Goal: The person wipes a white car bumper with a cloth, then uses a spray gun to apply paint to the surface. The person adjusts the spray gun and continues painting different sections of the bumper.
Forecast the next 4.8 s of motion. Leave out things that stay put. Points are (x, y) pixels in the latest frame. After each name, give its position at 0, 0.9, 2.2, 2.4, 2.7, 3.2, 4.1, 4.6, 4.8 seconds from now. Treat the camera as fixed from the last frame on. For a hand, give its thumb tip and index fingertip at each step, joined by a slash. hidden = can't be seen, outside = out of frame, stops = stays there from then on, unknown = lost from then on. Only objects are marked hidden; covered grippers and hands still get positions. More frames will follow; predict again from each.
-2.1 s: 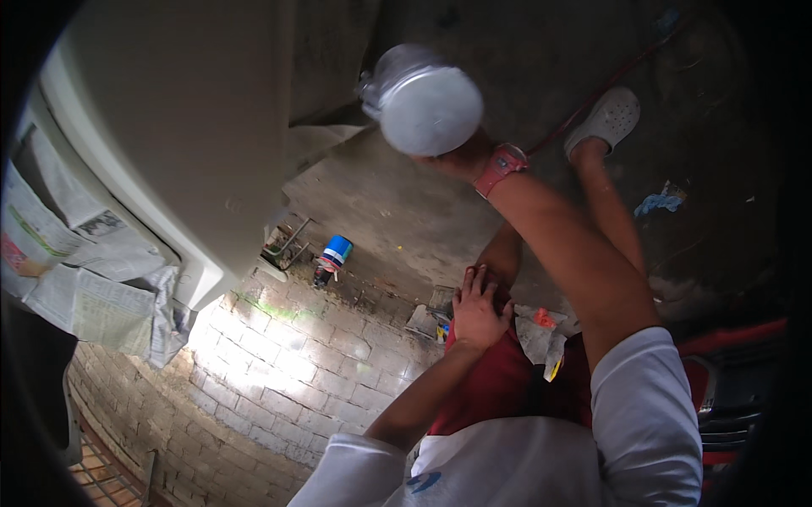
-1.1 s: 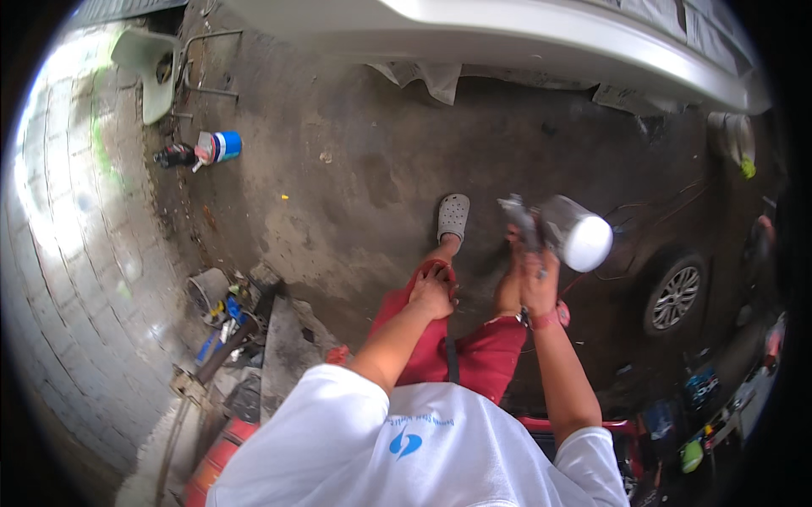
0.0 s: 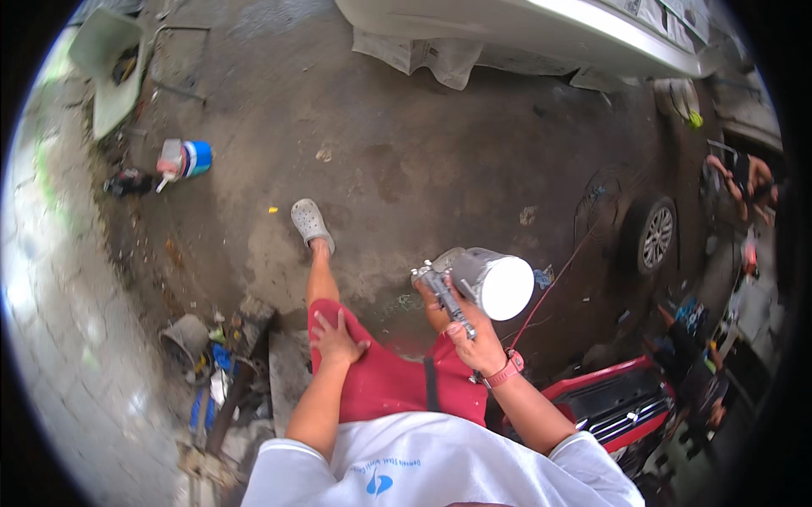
silver paint spray gun: (467, 285) (455, 112) (379, 123) (369, 111) (337, 59) (332, 82) (336, 89) (363, 104) (350, 80)
left hand: (369, 344)/(338, 309) (393, 53)/(391, 9) (318, 326)/(305, 295) (316, 322)/(305, 295) (307, 316)/(297, 291) (298, 306)/(290, 283) (269, 238)/(266, 233) (311, 155)/(317, 158) (303, 132)/(309, 134)
right hand: (444, 324)/(445, 282) (453, 123)/(430, 104) (356, 125)/(361, 119) (342, 106)/(368, 96) (307, 54)/(335, 51) (320, 73)/(326, 70) (309, 87)/(357, 73) (343, 89)/(341, 95) (331, 67)/(327, 76)

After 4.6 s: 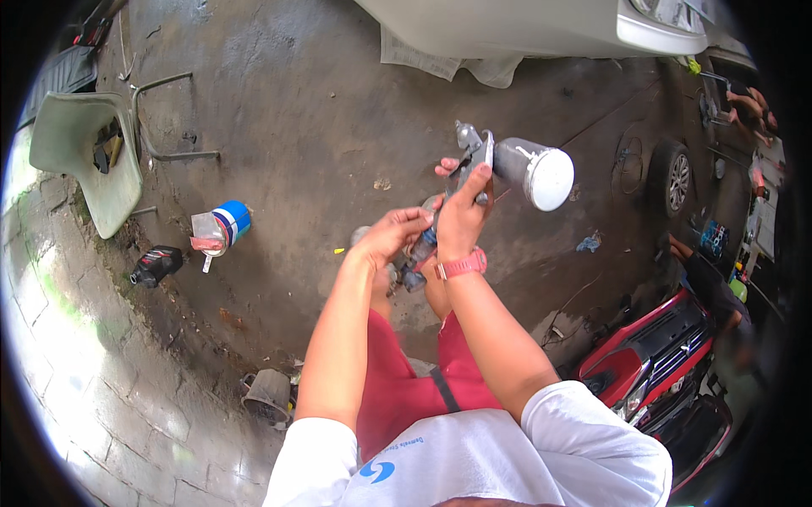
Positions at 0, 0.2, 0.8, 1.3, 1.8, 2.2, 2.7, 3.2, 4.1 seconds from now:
silver paint spray gun: (490, 162) (454, 127) (396, 86) (464, 170) (426, 79) (539, 156) (621, 110) (553, 291) (610, 148)
left hand: (432, 219)/(436, 219) (403, 189)/(407, 189) (322, 325)/(301, 298) (307, 348)/(296, 319) (298, 346)/(288, 319) (286, 342)/(281, 315) (276, 334)/(269, 309) (364, 329)/(356, 309) (552, 200)/(551, 189)
right hand: (489, 161)/(463, 154) (447, 123)/(423, 124) (384, 80)/(376, 83) (459, 160)/(453, 144) (419, 90)/(390, 76) (546, 158)/(506, 119) (646, 128)/(573, 72) (541, 309)/(540, 265) (628, 157)/(607, 135)

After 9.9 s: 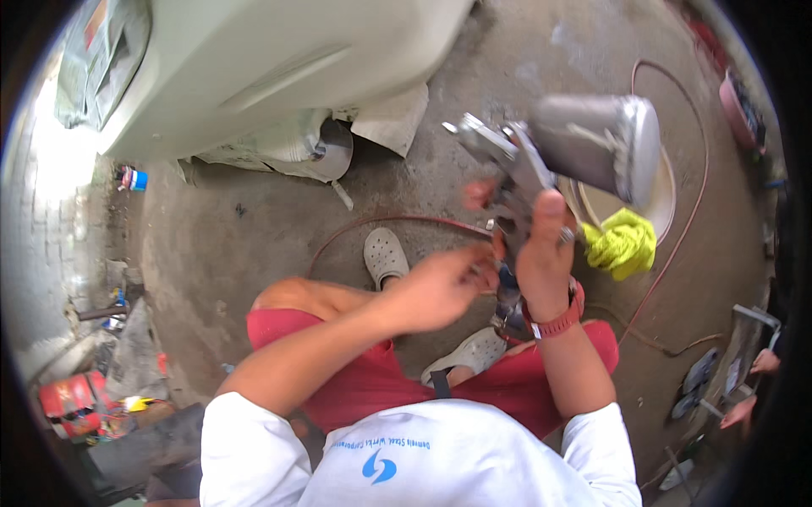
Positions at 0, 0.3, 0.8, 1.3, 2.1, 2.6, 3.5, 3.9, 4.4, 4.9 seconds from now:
silver paint spray gun: (539, 158) (599, 123) (543, 128) (519, 159) (451, 100) (496, 78) (531, 78) (434, 74) (622, 3) outside
left hand: (492, 293)/(499, 265) (500, 348)/(523, 298) (453, 330)/(465, 288) (466, 276)/(475, 264) (463, 257)/(453, 254) (491, 242)/(492, 235) (499, 245)/(505, 237) (460, 260)/(467, 246) (508, 246)/(526, 203) (505, 208)/(520, 196)
right hand: (561, 187)/(508, 156) (625, 142)/(586, 109) (566, 143)/(540, 120) (524, 193)/(464, 172) (423, 144)/(390, 113) (487, 111)/(458, 92) (555, 79)/(470, 82) (429, 58)/(373, 105) outside/(575, 4) outside/(439, 28)

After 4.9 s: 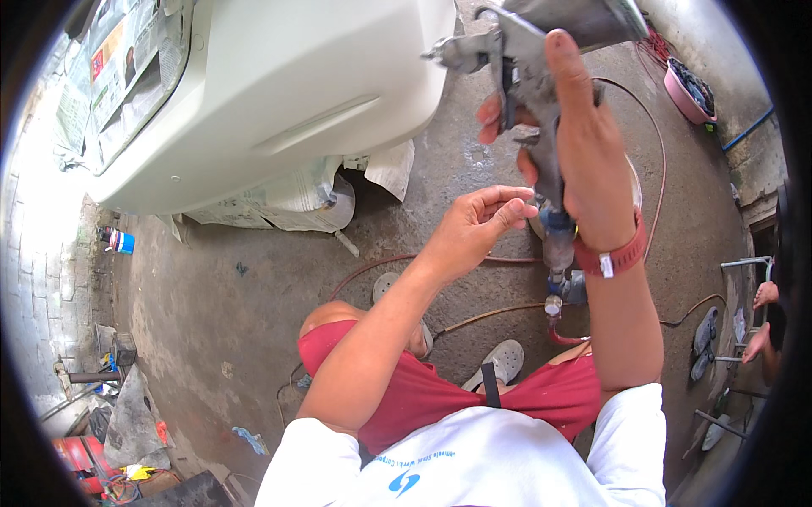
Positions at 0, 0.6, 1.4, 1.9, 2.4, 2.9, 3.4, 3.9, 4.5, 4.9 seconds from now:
silver paint spray gun: (530, 57) (489, 38) (505, 118) (541, 84) (552, 142) (525, 134) (542, 146) (475, 188) (556, 191) (495, 201)
left hand: (522, 206)/(527, 200) (517, 203)/(524, 197) (503, 219)/(511, 209) (513, 208)/(520, 201) (503, 286)/(483, 283) (485, 315)/(472, 304) (483, 316)/(470, 303) (464, 325)/(465, 319) (507, 290)/(502, 271) (480, 284)/(482, 280)
right hand: (560, 32)/(496, 84) outside/(443, 33) (538, 119)/(474, 149) (566, 77)/(507, 99) (571, 153)/(517, 162) (543, 140)/(497, 153) (553, 150)/(515, 153) (481, 199)/(447, 207) (558, 203)/(523, 207) (507, 211)/(477, 192)

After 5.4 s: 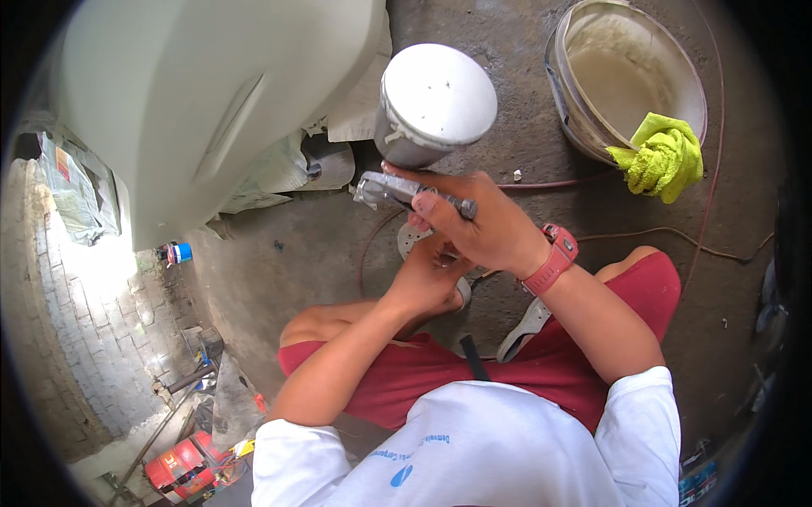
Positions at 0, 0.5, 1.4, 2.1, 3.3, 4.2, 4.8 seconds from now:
silver paint spray gun: (419, 158) (542, 57) (425, 133) (626, 45) (472, 201) (500, 63) (546, 96)
left hand: (474, 258)/(476, 246) (490, 267)/(496, 245) (487, 271)/(493, 248) (468, 284)/(483, 252) (582, 299)/(589, 284) (519, 281)/(510, 265) (522, 239)/(525, 227)
right hand: (411, 200)/(396, 179) (539, 67)/(509, 48) (430, 178)/(401, 144) (604, 50)/(580, 40) (473, 217)/(461, 222) (509, 81)/(465, 84) (583, 118)/(500, 75)

